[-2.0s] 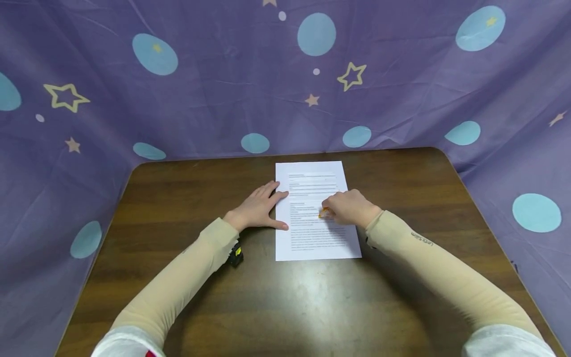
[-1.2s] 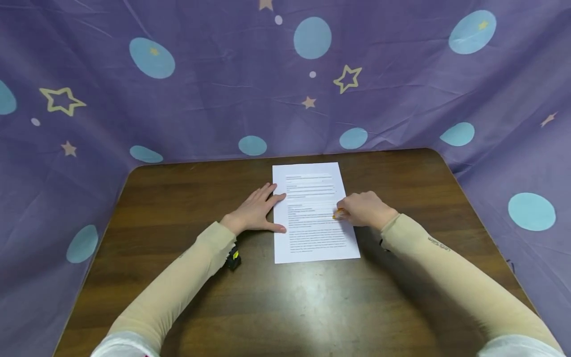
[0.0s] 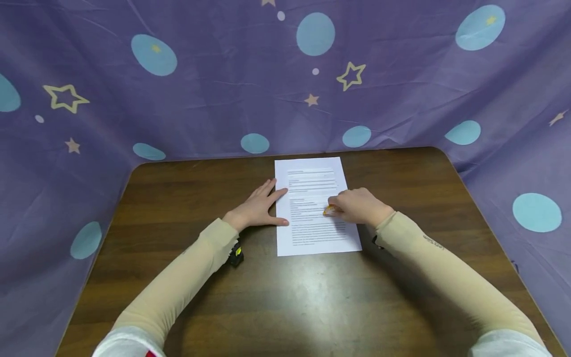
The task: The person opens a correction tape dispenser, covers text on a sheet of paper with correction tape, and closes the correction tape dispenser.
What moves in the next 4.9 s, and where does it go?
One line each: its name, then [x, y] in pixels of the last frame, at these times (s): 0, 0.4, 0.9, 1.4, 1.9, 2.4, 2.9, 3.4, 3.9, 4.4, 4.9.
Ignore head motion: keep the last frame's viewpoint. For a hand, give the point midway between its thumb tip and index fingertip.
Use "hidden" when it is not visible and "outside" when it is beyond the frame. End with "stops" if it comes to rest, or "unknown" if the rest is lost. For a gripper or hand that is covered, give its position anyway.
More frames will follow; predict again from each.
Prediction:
orange correction tape dispenser: [329, 210] [315, 211] [303, 213] [296, 214] [301, 213] [315, 212] [328, 211] [346, 210] [352, 209] [354, 211] [332, 210]
right hand: [330, 214] [314, 216] [302, 216] [294, 216] [299, 217] [312, 215] [327, 215] [343, 213] [349, 211] [351, 214] [332, 214]

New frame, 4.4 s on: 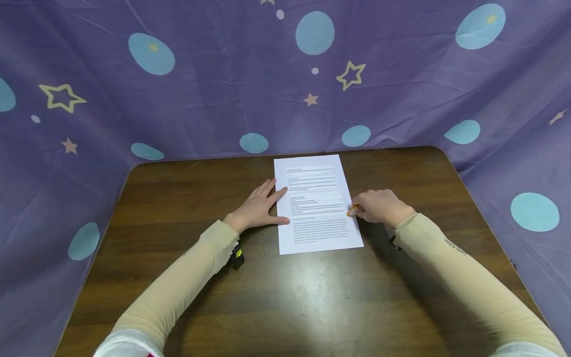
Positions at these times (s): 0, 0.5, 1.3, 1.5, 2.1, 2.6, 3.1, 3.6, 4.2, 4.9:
orange correction tape dispenser: [353, 211] [332, 210] [299, 216] [296, 216] [305, 215] [321, 213] [321, 216] [323, 212] [312, 214] [297, 219]
right hand: [351, 215] [331, 214] [297, 219] [295, 219] [303, 219] [317, 218] [320, 221] [323, 216] [311, 217] [295, 222]

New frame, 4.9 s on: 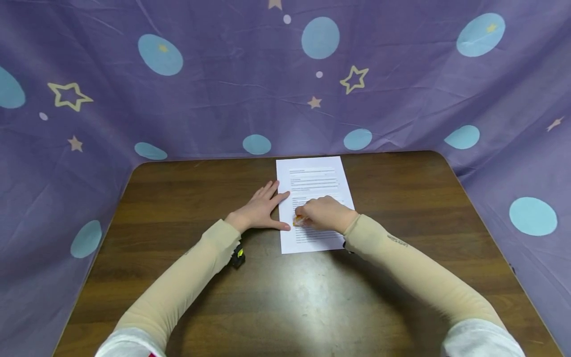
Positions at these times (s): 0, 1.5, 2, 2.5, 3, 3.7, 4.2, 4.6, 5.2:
left hand: [282, 209] [282, 209] [282, 209] [282, 209] [288, 220] [291, 222] [291, 217] [293, 219] [291, 214]

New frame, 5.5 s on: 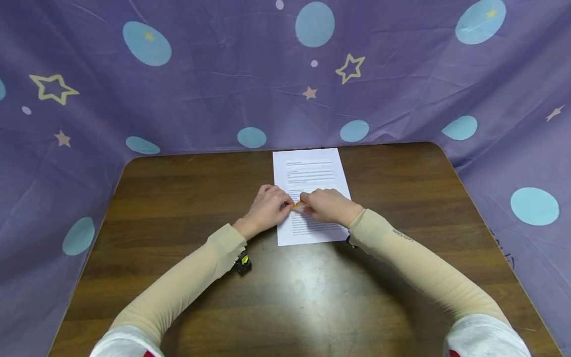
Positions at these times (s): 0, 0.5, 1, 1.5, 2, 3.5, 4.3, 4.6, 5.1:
orange correction tape dispenser: [299, 206] [301, 206] [301, 204] [300, 204] [302, 202] [298, 210] [301, 210] [305, 209] [313, 208]
right hand: [302, 209] [302, 207] [299, 206] [301, 206] [305, 203] [296, 211] [302, 210] [306, 210] [314, 211]

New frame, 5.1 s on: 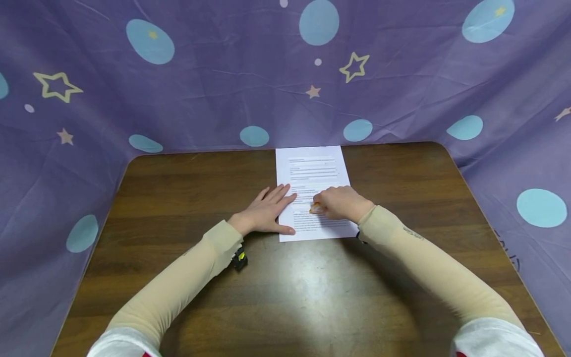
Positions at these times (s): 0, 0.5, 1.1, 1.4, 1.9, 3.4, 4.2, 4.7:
orange correction tape dispenser: [316, 208] [319, 208] [320, 208] [319, 206] [320, 208] [330, 204] [321, 206] [324, 206]

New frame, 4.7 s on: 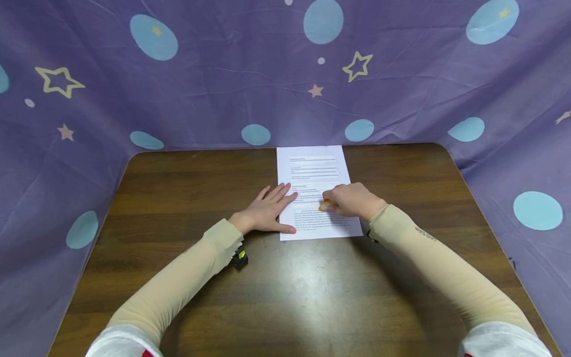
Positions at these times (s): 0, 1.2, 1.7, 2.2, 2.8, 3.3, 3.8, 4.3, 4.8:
orange correction tape dispenser: [326, 205] [343, 206] [343, 205] [333, 203] [327, 205] stops
left hand: [289, 211] [290, 212] [289, 212] [305, 211] [313, 214] [310, 214] stops
right hand: [323, 208] [342, 207] [340, 209] [323, 209] [316, 211] stops

